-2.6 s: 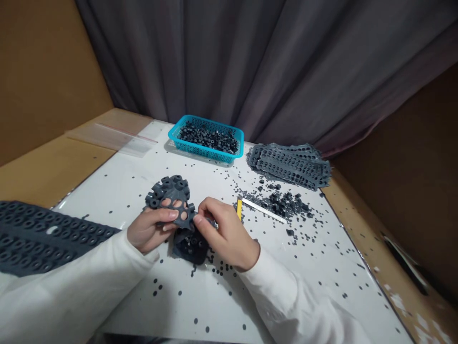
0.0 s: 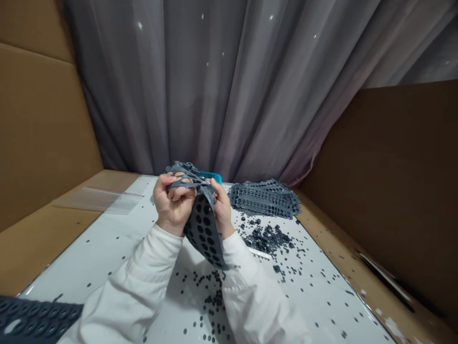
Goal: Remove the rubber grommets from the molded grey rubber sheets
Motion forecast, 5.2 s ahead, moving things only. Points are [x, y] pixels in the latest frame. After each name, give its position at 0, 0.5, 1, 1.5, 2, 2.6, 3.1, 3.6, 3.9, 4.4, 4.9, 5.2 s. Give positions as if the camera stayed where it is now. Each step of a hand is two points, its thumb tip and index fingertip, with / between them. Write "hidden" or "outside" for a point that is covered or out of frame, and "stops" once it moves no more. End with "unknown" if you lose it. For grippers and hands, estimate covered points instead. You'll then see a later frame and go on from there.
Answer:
grey molded rubber grommet sheet: [200, 205] [171, 199] [143, 194] [204, 216] [231, 202] [239, 200] [244, 212] [233, 243] [228, 226] [223, 220] [224, 227] [228, 222]

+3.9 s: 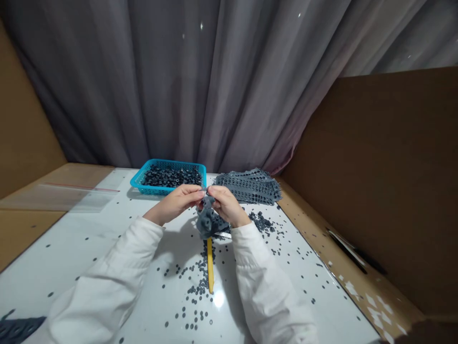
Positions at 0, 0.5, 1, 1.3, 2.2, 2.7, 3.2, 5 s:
grey molded rubber grommet sheet: [208, 217] [204, 211] [204, 218] [208, 212] [202, 202] [195, 214] [210, 190] [159, 301]
left hand: [207, 195]/[206, 203] [200, 188]/[197, 197] [210, 193]/[199, 207] [210, 184]/[201, 199] [213, 197]/[210, 192] [206, 198]/[203, 198] [217, 194]/[218, 185] [176, 284]/[172, 286]
right hand: [209, 188]/[208, 201] [215, 181]/[213, 195] [200, 197]/[204, 210] [209, 186]/[210, 202] [221, 176]/[214, 195] [207, 198]/[205, 191] [225, 180]/[223, 179] [176, 290]/[190, 309]

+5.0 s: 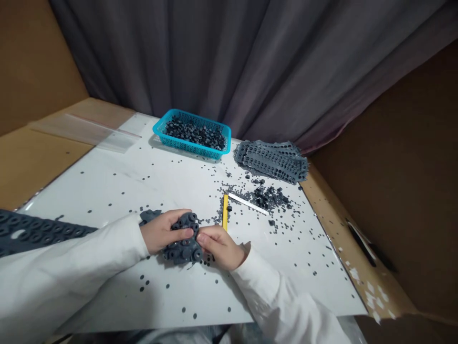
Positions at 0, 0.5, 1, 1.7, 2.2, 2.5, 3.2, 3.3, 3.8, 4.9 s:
grey molded rubber grommet sheet: [180, 241] [184, 223] [184, 228] [184, 231] [181, 227] [181, 231] [187, 223] [187, 223] [186, 220] [180, 220]
left hand: [196, 231]/[191, 231] [189, 207]/[188, 205] [196, 217]/[196, 218] [196, 238]/[190, 227] [195, 216]/[193, 206] [196, 220]/[197, 197] [200, 228]/[207, 202] [198, 224]/[205, 200] [194, 219]/[203, 204] [198, 236]/[205, 220]
right hand: [197, 237]/[206, 252] [229, 218]/[224, 229] [197, 239]/[207, 241] [192, 250]/[204, 240] [198, 232]/[205, 239] [198, 238]/[202, 227] [205, 226]/[208, 239] [206, 223]/[209, 234] [208, 219]/[214, 230] [204, 230]/[203, 234]

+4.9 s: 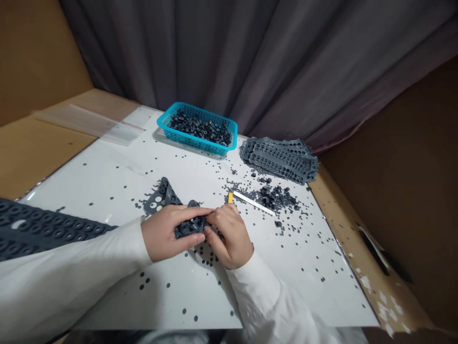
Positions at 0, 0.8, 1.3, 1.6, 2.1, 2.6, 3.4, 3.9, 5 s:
grey molded rubber grommet sheet: [182, 216] [174, 213] [185, 220] [187, 219] [185, 221] [188, 228] [188, 217] [188, 228] [194, 240]
left hand: [201, 234]/[209, 217] [197, 235]/[186, 245] [198, 221]/[185, 228] [195, 218]/[185, 226] [190, 213]/[180, 225] [185, 208]/[187, 212] [187, 202]/[181, 169] [197, 210]/[195, 206] [199, 221]/[190, 236]
right hand: [208, 228]/[207, 232] [199, 232]/[210, 247] [210, 213]/[217, 232] [211, 211]/[218, 230] [229, 201]/[231, 223] [239, 200]/[227, 220] [236, 204]/[230, 210] [239, 217]/[242, 208] [211, 215]/[205, 223]

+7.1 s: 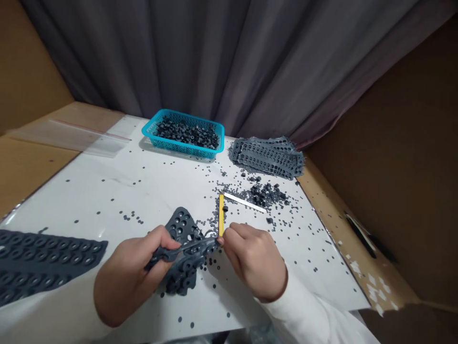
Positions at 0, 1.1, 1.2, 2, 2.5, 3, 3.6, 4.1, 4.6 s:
grey molded rubber grommet sheet: [181, 253] [178, 251] [178, 251] [167, 238] [177, 241] [174, 239] [173, 248] stops
left hand: [174, 248]/[172, 253] [182, 218]/[174, 219] [182, 219]/[174, 219] [171, 209]/[163, 209] [183, 216]/[181, 202] [177, 209]/[176, 197] [179, 219]/[175, 198] [181, 228]/[176, 240] [172, 222]/[174, 239]
right hand: [221, 238]/[228, 250] [212, 225]/[211, 240] [213, 225]/[210, 239] [241, 201]/[235, 214] [208, 191]/[215, 213] unknown

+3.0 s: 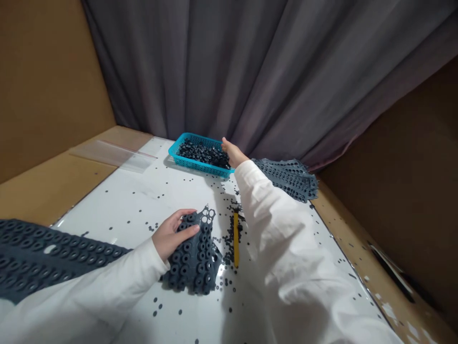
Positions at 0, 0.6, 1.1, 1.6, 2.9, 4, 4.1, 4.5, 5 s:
grey molded rubber grommet sheet: [193, 252] [194, 260] [197, 260] [200, 259] [196, 237] [188, 246] [187, 246] [191, 255] [185, 262]
left hand: [198, 223]/[195, 212] [200, 233]/[196, 212] [202, 241]/[197, 253] [198, 234]/[197, 251] [183, 214]/[186, 212] [190, 223]/[193, 209] [189, 222]/[191, 205] [192, 231]/[206, 216] [191, 222]/[184, 236]

